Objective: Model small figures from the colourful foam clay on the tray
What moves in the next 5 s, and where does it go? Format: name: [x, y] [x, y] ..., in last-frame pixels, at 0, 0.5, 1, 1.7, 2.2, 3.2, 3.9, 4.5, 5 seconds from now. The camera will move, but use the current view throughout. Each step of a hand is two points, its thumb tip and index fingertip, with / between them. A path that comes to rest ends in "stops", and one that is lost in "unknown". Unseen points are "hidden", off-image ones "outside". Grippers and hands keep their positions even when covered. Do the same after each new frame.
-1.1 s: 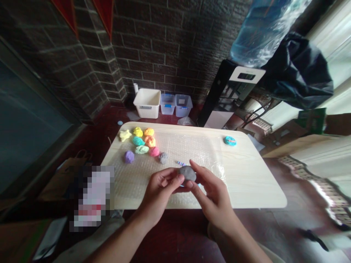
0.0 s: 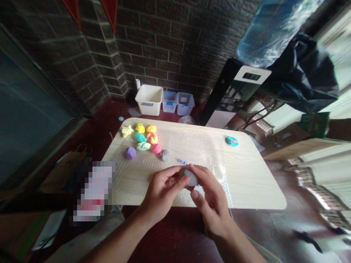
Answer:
grey foam clay ball: [190, 178] [190, 181] [191, 182] [187, 175] [185, 172] [185, 172] [189, 178] [188, 176] [184, 170]
left hand: [192, 177]/[196, 172] [194, 181]/[197, 177] [194, 181]/[196, 178] [189, 173]/[194, 168] [187, 173]/[188, 165] [186, 172]/[182, 167] [194, 179]/[192, 177] [191, 175]/[190, 173] [186, 171]/[184, 169]
right hand: [193, 192]/[189, 167] [193, 195]/[186, 173] [192, 198]/[185, 172] [191, 199]/[190, 165] [191, 200]/[189, 166] [194, 201]/[193, 168] [192, 198]/[190, 167] [193, 198]/[190, 166] [189, 200]/[192, 163]

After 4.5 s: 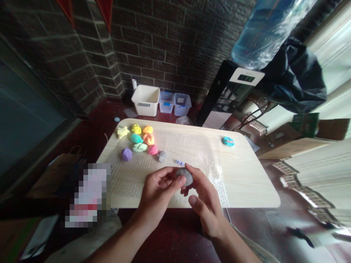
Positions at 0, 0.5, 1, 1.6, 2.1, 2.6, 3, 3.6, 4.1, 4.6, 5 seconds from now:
left hand: [187, 176]/[187, 174] [182, 173]/[181, 170] [187, 176]/[185, 171] [185, 175]/[180, 169] [183, 174]/[176, 166] [184, 174]/[175, 173] [183, 172]/[174, 173] [185, 172]/[183, 167] [190, 179]/[188, 169] [188, 178]/[186, 169] [186, 176]/[184, 166]
right hand: [189, 199]/[186, 167] [185, 201]/[189, 164] [186, 193]/[189, 165] [181, 196]/[186, 165] [180, 196]/[185, 164] [182, 193]/[183, 166] [182, 192]/[185, 164] [184, 186]/[187, 164] [185, 191]/[186, 169] [188, 194]/[185, 170] [185, 197]/[186, 166]

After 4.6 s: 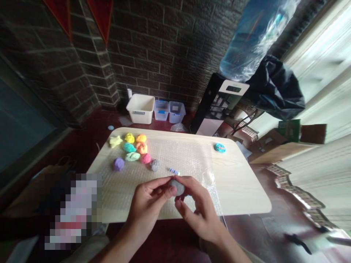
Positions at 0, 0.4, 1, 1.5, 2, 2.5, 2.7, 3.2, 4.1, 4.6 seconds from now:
grey foam clay ball: [177, 187] [175, 186] [170, 183] [173, 185] [173, 188] [172, 185] [171, 184] [170, 183] [174, 185] [171, 184]
left hand: [177, 186]/[176, 177] [176, 184]/[174, 174] [172, 181]/[172, 174] [175, 184]/[175, 176] [175, 185]/[177, 177] [174, 182]/[173, 173] [171, 180]/[170, 176] [172, 181]/[168, 180] [176, 184]/[174, 176] [174, 183]/[171, 178]
right hand: [178, 203]/[174, 178] [174, 206]/[175, 174] [170, 211]/[176, 171] [168, 211]/[172, 176] [170, 210]/[171, 179] [170, 212]/[175, 174] [169, 215]/[178, 173] [165, 216]/[179, 174] [171, 212]/[178, 174] [169, 210]/[176, 175]

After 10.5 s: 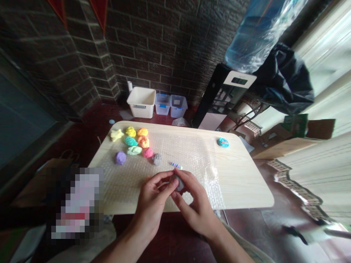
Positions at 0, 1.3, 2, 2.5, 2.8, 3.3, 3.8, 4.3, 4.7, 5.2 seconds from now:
grey foam clay ball: [177, 183] [171, 179] [173, 180] [178, 184] [183, 182] [183, 184] [183, 190] [183, 191] [183, 187] [180, 186]
left hand: [180, 179]/[176, 172] [175, 174]/[168, 176] [176, 175]/[170, 174] [178, 178]/[171, 179] [182, 185]/[180, 176] [182, 184]/[182, 176] [184, 183]/[185, 181] [183, 182]/[185, 184] [187, 183]/[189, 182] [184, 180]/[187, 178]
right hand: [175, 195]/[175, 171] [173, 200]/[178, 168] [174, 201]/[177, 168] [175, 195]/[177, 169] [185, 189]/[192, 165] [184, 193]/[186, 170] [179, 197]/[177, 178] [178, 197]/[175, 179] [178, 195]/[177, 174] [175, 202]/[175, 174]

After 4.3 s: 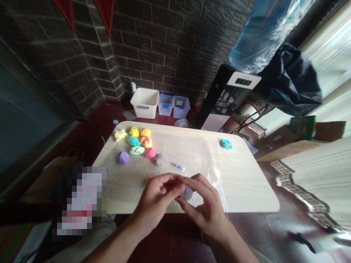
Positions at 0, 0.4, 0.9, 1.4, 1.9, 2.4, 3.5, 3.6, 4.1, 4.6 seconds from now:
grey foam clay ball: [185, 192] [186, 188] [183, 187] [183, 187] [181, 186] [181, 184] [183, 185] [184, 185] [184, 188] [184, 184]
left hand: [186, 183]/[188, 185] [190, 184]/[192, 184] [187, 182]/[190, 180] [187, 184]/[188, 181] [185, 179]/[188, 179] [184, 178]/[186, 176] [187, 184]/[188, 179] [188, 187]/[188, 181] [189, 184]/[189, 182] [188, 188]/[188, 180]
right hand: [180, 199]/[178, 180] [181, 197]/[180, 175] [178, 204]/[178, 174] [176, 206]/[177, 177] [176, 206]/[178, 173] [182, 205]/[180, 173] [188, 201]/[180, 176] [190, 202]/[181, 176] [183, 205]/[179, 176] [200, 194]/[183, 178]

